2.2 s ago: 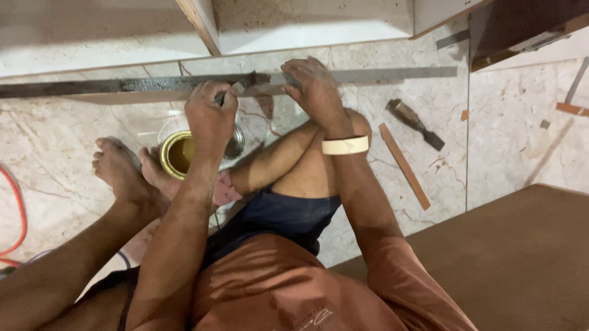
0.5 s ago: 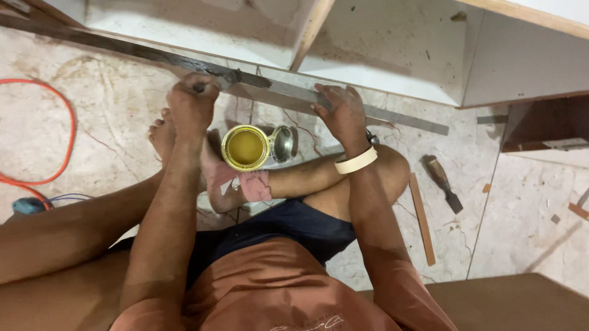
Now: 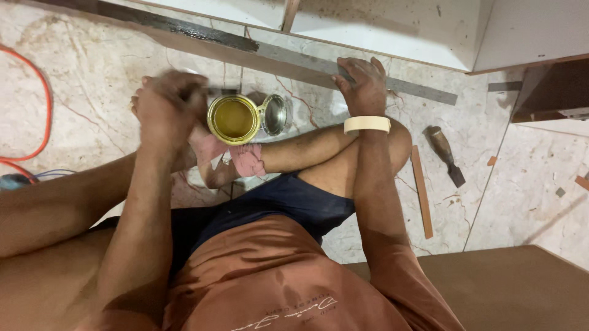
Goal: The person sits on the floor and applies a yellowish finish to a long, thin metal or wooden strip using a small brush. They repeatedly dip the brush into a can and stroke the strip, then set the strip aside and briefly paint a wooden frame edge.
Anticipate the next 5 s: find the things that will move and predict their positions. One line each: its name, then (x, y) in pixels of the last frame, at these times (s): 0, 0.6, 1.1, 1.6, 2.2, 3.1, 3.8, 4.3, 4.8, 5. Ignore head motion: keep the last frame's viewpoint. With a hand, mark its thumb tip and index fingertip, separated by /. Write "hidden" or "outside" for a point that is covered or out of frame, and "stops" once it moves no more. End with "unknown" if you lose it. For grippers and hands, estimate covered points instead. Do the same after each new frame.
long thin grey strip: (250, 47) (251, 45) (251, 45) (252, 45) (250, 45) (259, 51) (250, 49) (251, 49) (245, 46) (264, 53)
small flat brush-like spreader: (215, 91) (226, 118) (231, 118) (221, 114) (219, 127) (230, 45) (246, 52) (193, 37) (298, 62) (256, 54)
left hand: (199, 93)/(202, 82) (223, 117)/(216, 113) (231, 118)/(231, 115) (205, 107)/(203, 105) (202, 117)/(201, 114) (214, 38)/(216, 38) (233, 47)/(230, 45) (174, 37)/(176, 36) (285, 57)/(283, 59) (243, 46)/(244, 49)
right hand: (334, 78)/(340, 60) (335, 81)/(343, 62) (338, 81)/(347, 62) (339, 82)/(348, 64) (342, 82)/(351, 65) (338, 84)/(347, 67) (340, 82)/(348, 67) (338, 82)/(347, 66) stops

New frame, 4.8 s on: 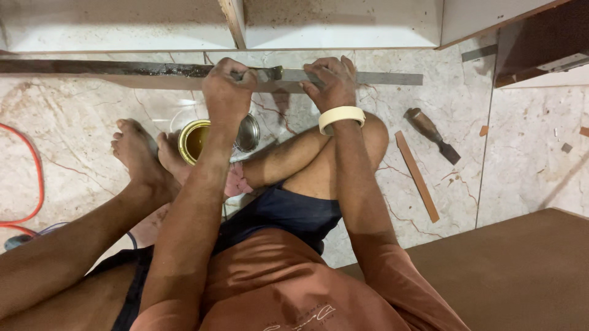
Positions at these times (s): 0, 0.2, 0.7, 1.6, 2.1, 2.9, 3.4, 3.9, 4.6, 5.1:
long thin grey strip: (204, 71) (224, 73) (226, 73) (194, 73) (220, 72) (238, 77) (222, 72) stops
small flat brush-like spreader: (260, 74) (215, 76) (228, 77) (253, 76) (283, 78) (236, 80) (198, 75) (287, 80) (291, 77) (288, 75)
left hand: (245, 72)/(244, 75) (201, 71)/(202, 74) (221, 68)/(223, 73) (244, 70)/(239, 71) (275, 71)/(271, 73) (233, 74)/(227, 75) (189, 73)/(185, 75) (276, 78)/(272, 77) (281, 72)/(279, 73) (281, 74)/(279, 76)
right hand: (302, 86)/(307, 69) (300, 87)/(305, 69) (301, 87)/(305, 69) (332, 88)/(339, 63) (338, 87)/(341, 71) (335, 88)/(337, 72) stops

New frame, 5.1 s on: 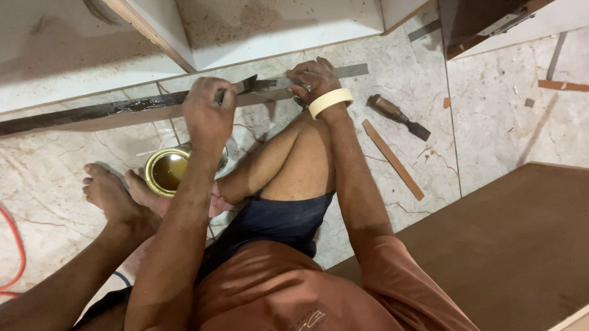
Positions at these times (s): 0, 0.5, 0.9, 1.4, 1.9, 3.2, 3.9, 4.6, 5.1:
long thin grey strip: (181, 97) (183, 97) (186, 97) (184, 98) (186, 97) (159, 104) stops
small flat brush-like spreader: (240, 87) (247, 111) (184, 102) (257, 88) (269, 85) (230, 92) (237, 94) (224, 96) (241, 88)
left hand: (234, 88)/(231, 90) (243, 126)/(239, 128) (175, 100)/(169, 102) (245, 86)/(238, 84) (263, 86)/(255, 82) (220, 92)/(216, 90) (227, 91)/(224, 90) (215, 94)/(208, 92) (232, 87)/(226, 87)
right hand: (290, 89)/(289, 73) (290, 89)/(289, 73) (290, 90)/(289, 74) (290, 90)/(290, 70) (296, 87)/(299, 62) (275, 94)/(274, 79) (273, 96)/(272, 79) (286, 90)/(290, 76) (288, 89)/(290, 75)

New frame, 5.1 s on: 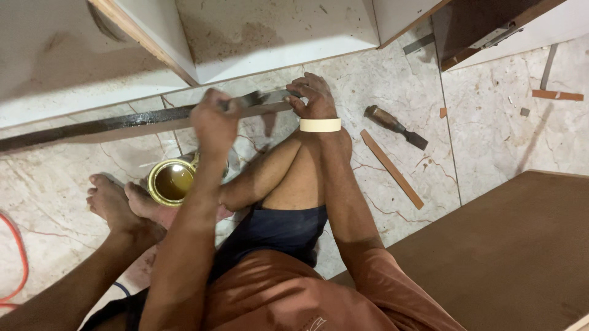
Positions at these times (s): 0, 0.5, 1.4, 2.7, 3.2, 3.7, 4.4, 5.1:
long thin grey strip: (158, 116) (161, 115) (159, 116) (150, 117) (150, 117) (161, 116) (169, 115) (173, 115)
small flat brush-like spreader: (242, 101) (249, 99) (257, 104) (223, 107) (214, 108) (236, 107) (262, 102) (270, 100)
left hand: (234, 100)/(228, 101) (240, 100)/(236, 98) (253, 122)/(253, 119) (213, 108)/(210, 110) (203, 108)/(200, 112) (226, 104)/(219, 104) (258, 100)/(250, 101) (268, 96)/(259, 95)
right hand: (288, 101)/(290, 89) (288, 100)/(289, 87) (286, 100)/(289, 88) (287, 99)/(289, 87) (287, 99)/(289, 87) (301, 93)/(295, 82) (325, 85)/(321, 69) (326, 87)/(321, 73)

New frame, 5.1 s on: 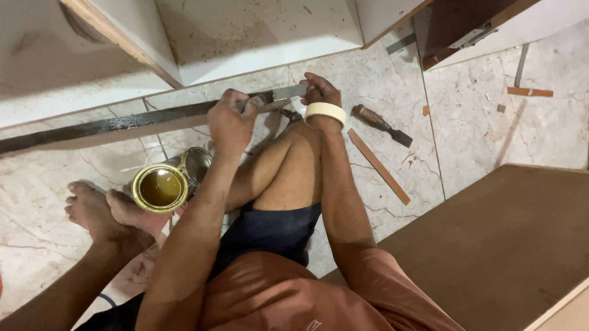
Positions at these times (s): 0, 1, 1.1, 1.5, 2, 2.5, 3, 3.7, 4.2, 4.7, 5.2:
long thin grey strip: (155, 117) (151, 117) (151, 117) (126, 115) (145, 120) stops
small flat brush-like spreader: (256, 101) (139, 149) (139, 149) (150, 186) (159, 187) (147, 197) (200, 118) (273, 98) (257, 105) (263, 102) (224, 111)
left hand: (253, 98)/(244, 97) (125, 154)/(120, 155) (126, 155)/(121, 155) (138, 184)/(130, 184) (154, 185)/(150, 183) (139, 195)/(139, 188) (189, 125)/(184, 126) (266, 99)/(260, 96) (253, 103)/(245, 104) (256, 103)/(250, 102) (216, 112)/(213, 112)
right hand: (311, 87)/(306, 73) (305, 84)/(301, 76) (307, 82)/(304, 74) (320, 72)/(321, 63) (326, 69)/(329, 59) (335, 64)/(333, 54) (320, 72)/(316, 66) (310, 76)/(304, 72) stops

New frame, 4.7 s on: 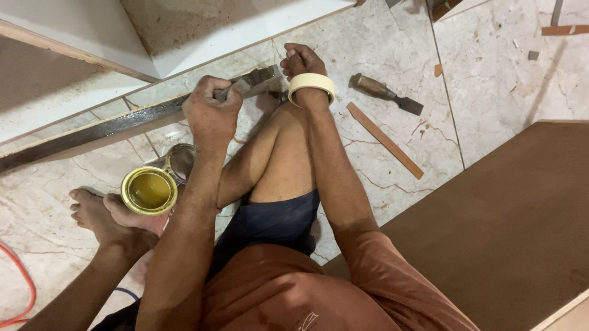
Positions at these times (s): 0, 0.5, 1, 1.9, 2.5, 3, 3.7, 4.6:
small flat brush-like spreader: (242, 85) (202, 101) (223, 91) (240, 89) (224, 96) (249, 86) (183, 111) (178, 113)
left hand: (234, 88)/(227, 88) (193, 104)/(190, 105) (212, 95)/(210, 94) (231, 94)/(228, 95) (216, 101)/(214, 103) (242, 85)/(239, 89) (176, 116)/(174, 120) (171, 128)/(169, 120)
right hand: (289, 50)/(284, 46) (292, 50)/(286, 45) (296, 46)/(291, 38) (312, 45)/(312, 35) (327, 46)/(333, 35) (327, 46)/(332, 36) (333, 47)/(338, 33) (291, 61)/(308, 16)

